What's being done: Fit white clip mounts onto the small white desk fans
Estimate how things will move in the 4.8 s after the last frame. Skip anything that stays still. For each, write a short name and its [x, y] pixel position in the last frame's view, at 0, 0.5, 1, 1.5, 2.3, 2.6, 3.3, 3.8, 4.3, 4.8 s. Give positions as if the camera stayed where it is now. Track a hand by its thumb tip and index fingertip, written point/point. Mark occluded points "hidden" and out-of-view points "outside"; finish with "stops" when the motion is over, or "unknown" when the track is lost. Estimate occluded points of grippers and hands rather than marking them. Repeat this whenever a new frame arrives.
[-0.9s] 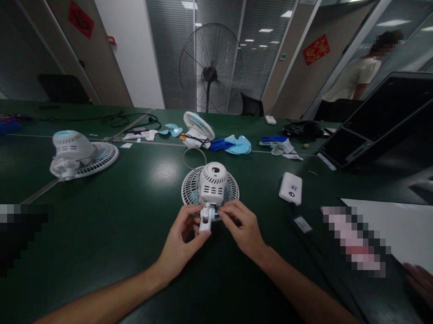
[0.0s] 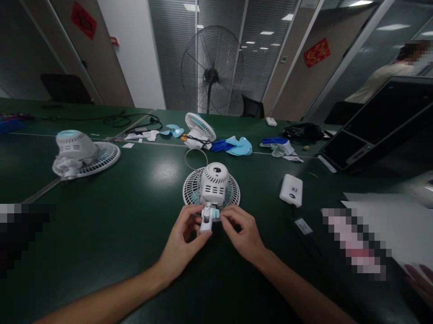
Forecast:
right hand: [223, 218]/[218, 220] [222, 221]/[216, 221] [223, 220]/[216, 220] [224, 220]/[217, 220] [224, 219]/[217, 219] [223, 218]/[216, 217] [225, 216]/[217, 214] [225, 216]/[218, 214] [225, 219]/[218, 220] [227, 215]/[219, 211]

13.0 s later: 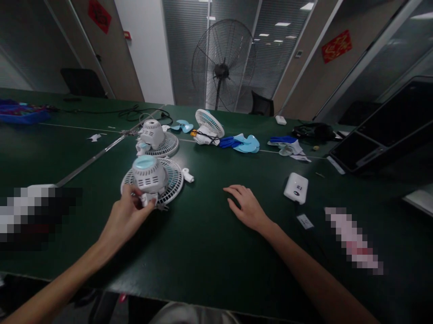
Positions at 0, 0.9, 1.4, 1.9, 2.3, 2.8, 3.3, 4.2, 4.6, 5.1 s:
white desk fan with light blue cap: [152, 179] [220, 189] stops
white clip mount: hidden [260, 192] [214, 226] [216, 233] [216, 233] [211, 233] [223, 234] [214, 213] [214, 211] [215, 209]
white knob screw: [188, 176] [168, 162] [180, 163] [194, 184] [217, 219] [233, 219] [243, 200] [231, 215] [231, 212] [224, 210]
left hand: [156, 199]/[142, 196] [174, 174]/[175, 165] [181, 169]/[184, 159] [184, 164]/[189, 159] [210, 225]/[212, 211] [221, 235]/[227, 221] [220, 262]/[233, 259] [207, 233]/[218, 233] [206, 229]/[218, 228] [207, 231]/[221, 228]
right hand: [231, 201]/[224, 189] [256, 192]/[252, 184] [220, 256]/[204, 246] [235, 210]/[231, 204] [230, 220]/[228, 213] [233, 223]/[235, 215] [241, 203]/[241, 196] [231, 219]/[228, 210] [231, 216]/[228, 208] [230, 216]/[222, 207]

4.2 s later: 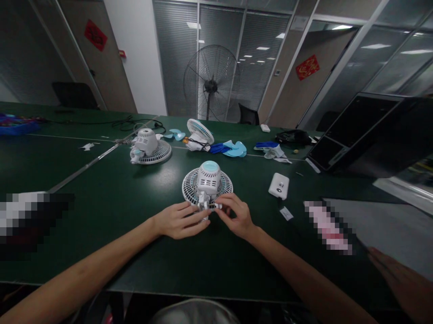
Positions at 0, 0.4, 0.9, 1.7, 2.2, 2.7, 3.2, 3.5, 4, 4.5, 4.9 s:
white clip mount: [204, 208] [205, 207] [205, 205] [202, 198] stops
white knob screw: [218, 206] [218, 204] [211, 202] [210, 193] stops
left hand: [198, 225]/[207, 225] [197, 222]/[208, 220] [198, 224]/[210, 220] [202, 210]/[197, 190] [203, 208]/[199, 193] stops
right hand: [219, 211]/[216, 203] [219, 209]/[216, 201] [218, 209]/[210, 200] [217, 208]/[209, 189] [217, 209]/[210, 191] [220, 206]/[212, 190] [221, 206]/[210, 195] stops

